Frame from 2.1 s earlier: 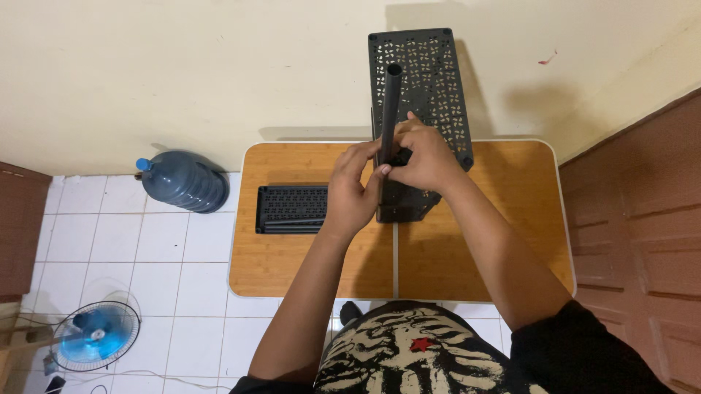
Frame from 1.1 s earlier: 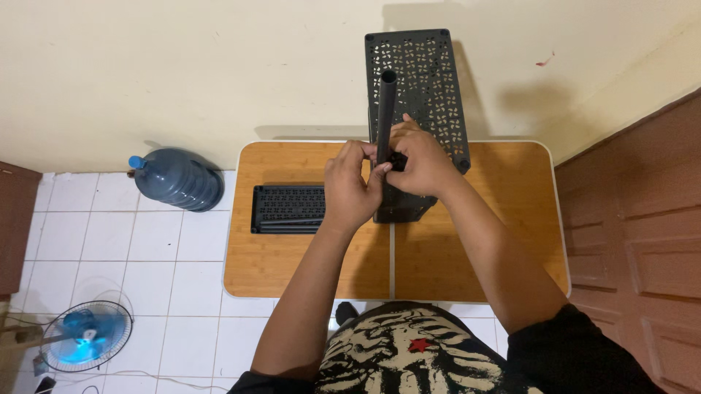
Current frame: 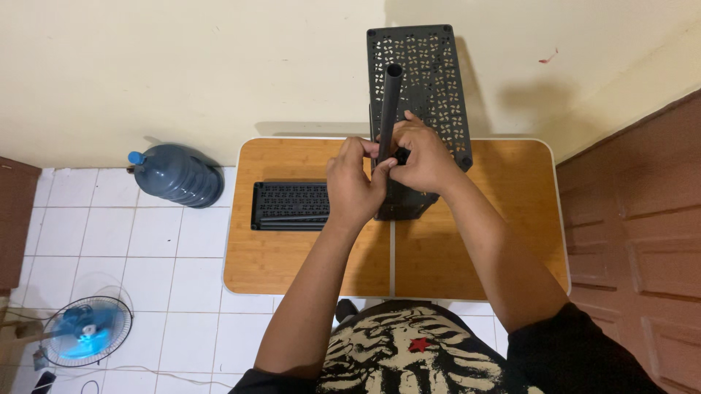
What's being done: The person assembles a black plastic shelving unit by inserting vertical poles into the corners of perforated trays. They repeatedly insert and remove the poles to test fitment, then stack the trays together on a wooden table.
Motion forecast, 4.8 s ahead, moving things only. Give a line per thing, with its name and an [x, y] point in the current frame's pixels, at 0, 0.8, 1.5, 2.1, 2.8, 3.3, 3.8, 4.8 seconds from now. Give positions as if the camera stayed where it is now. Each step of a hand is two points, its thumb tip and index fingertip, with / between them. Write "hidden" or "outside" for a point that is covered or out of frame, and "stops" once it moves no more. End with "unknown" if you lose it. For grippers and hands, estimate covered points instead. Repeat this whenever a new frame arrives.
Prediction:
left hand: [394, 159]/[376, 154] [390, 164]/[390, 132] [395, 160]/[391, 146] [390, 159]/[376, 153] [391, 157]/[375, 151] [391, 162]/[396, 145] [394, 162]/[387, 153] [391, 160]/[391, 142]
right hand: [389, 166]/[389, 157] [387, 161]/[395, 143] [386, 168]/[398, 154] [384, 167]/[394, 155] [383, 166]/[390, 150] [386, 167]/[404, 149] [386, 168]/[403, 157] [387, 168]/[403, 157]

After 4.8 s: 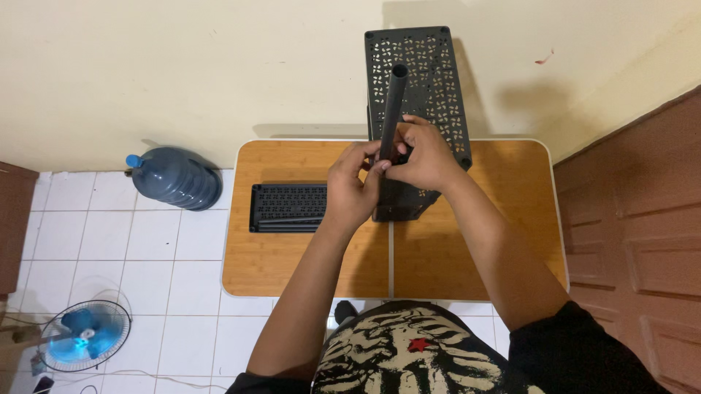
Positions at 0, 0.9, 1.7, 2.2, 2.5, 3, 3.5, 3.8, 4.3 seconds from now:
left hand: [387, 161]/[387, 143] [391, 161]/[383, 148] [388, 164]/[385, 146] [386, 164]/[378, 148] [389, 164]/[379, 149] [388, 163]/[387, 142] [386, 161]/[382, 148] [389, 159]/[378, 152] [390, 158]/[376, 152]
right hand: [383, 169]/[399, 158] [384, 167]/[397, 155] [381, 167]/[399, 157] [381, 166]/[400, 150] [386, 165]/[405, 147] [384, 165]/[401, 153] [383, 169]/[393, 159] [385, 168]/[401, 151] [382, 169]/[384, 157]

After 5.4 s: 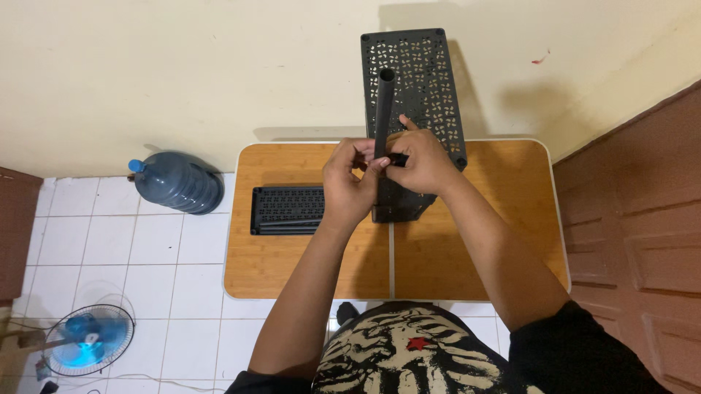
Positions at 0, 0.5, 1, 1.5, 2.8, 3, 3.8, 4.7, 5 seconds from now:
left hand: [386, 157]/[377, 145] [387, 162]/[387, 143] [385, 161]/[385, 148] [392, 160]/[381, 151] [389, 163]/[385, 147] [392, 164]/[381, 155] [391, 164]/[384, 150] [396, 165]/[385, 158] [390, 165]/[386, 146]
right hand: [384, 167]/[379, 161] [385, 168]/[388, 159] [385, 168]/[394, 162] [383, 172]/[388, 163] [383, 170]/[383, 159] [384, 173]/[383, 161] [384, 170]/[382, 160] [387, 172]/[388, 163] [388, 169]/[384, 153]

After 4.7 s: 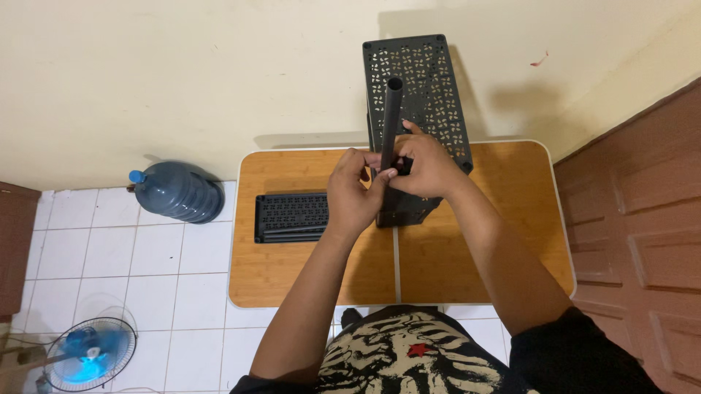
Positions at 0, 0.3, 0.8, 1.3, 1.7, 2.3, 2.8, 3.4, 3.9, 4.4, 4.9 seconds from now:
black plastic pole: [391, 125] [390, 122] [391, 121] [371, 125] [373, 122] [383, 122] [381, 123] [383, 123] [377, 126] [388, 121] [381, 119]
left hand: [394, 171]/[383, 164] [388, 170]/[384, 152] [387, 169]/[381, 157] [381, 166]/[369, 162] [376, 170]/[372, 153] [380, 171]/[377, 153] [383, 171]/[374, 160] [382, 165]/[364, 119] [390, 163]/[375, 148] [392, 156]/[385, 137] [395, 148]/[385, 137]
right hand: [386, 177]/[386, 169] [387, 174]/[382, 159] [383, 176]/[395, 169] [377, 176]/[385, 172] [375, 177]/[370, 164] [381, 175]/[382, 169] [382, 176]/[374, 171] [383, 172]/[391, 166] [386, 177]/[374, 168] [387, 176]/[387, 168] [391, 174]/[392, 169]

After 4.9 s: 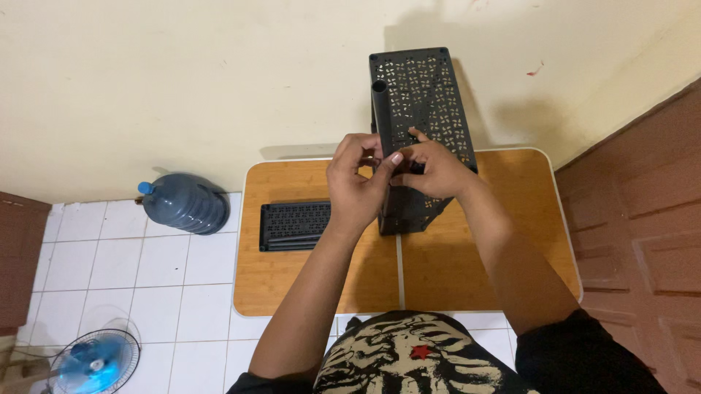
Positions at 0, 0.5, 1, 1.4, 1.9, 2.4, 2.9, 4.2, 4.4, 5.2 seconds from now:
black plastic pole: [384, 128] [351, 116] [361, 130] [335, 148] [294, 176] [272, 192] [267, 207] [307, 223] [310, 225] [316, 232]
left hand: [398, 155]/[389, 145] [368, 122]/[360, 119] [291, 141]/[285, 132] [253, 166]/[251, 153] [208, 196]/[208, 199] [184, 198]/[185, 203] [183, 206]/[184, 207] [264, 220]/[261, 214] [272, 224]/[269, 219] [284, 232]/[282, 228]
right hand: [395, 181]/[396, 176] [407, 159]/[400, 155] [434, 127]/[427, 114] [408, 140]/[413, 134] [372, 160]/[373, 163] [345, 187]/[346, 192] [340, 216]/[343, 209] [348, 226]/[350, 219] [342, 228]/[346, 216] [338, 237]/[346, 224]

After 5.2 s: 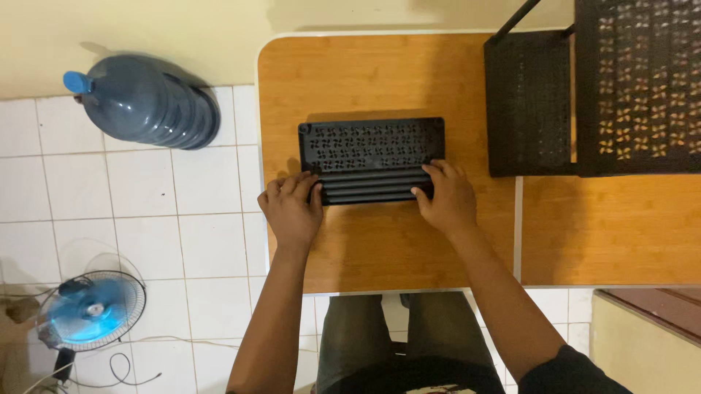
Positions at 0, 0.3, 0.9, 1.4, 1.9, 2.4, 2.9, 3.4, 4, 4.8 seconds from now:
black plastic pole: [369, 174] [367, 195] stops
left hand: [318, 185]/[315, 178] [323, 190]/[323, 177] outside outside outside outside outside outside outside outside
right hand: [413, 190]/[426, 165] [424, 199]/[436, 170] outside outside outside outside outside outside outside outside

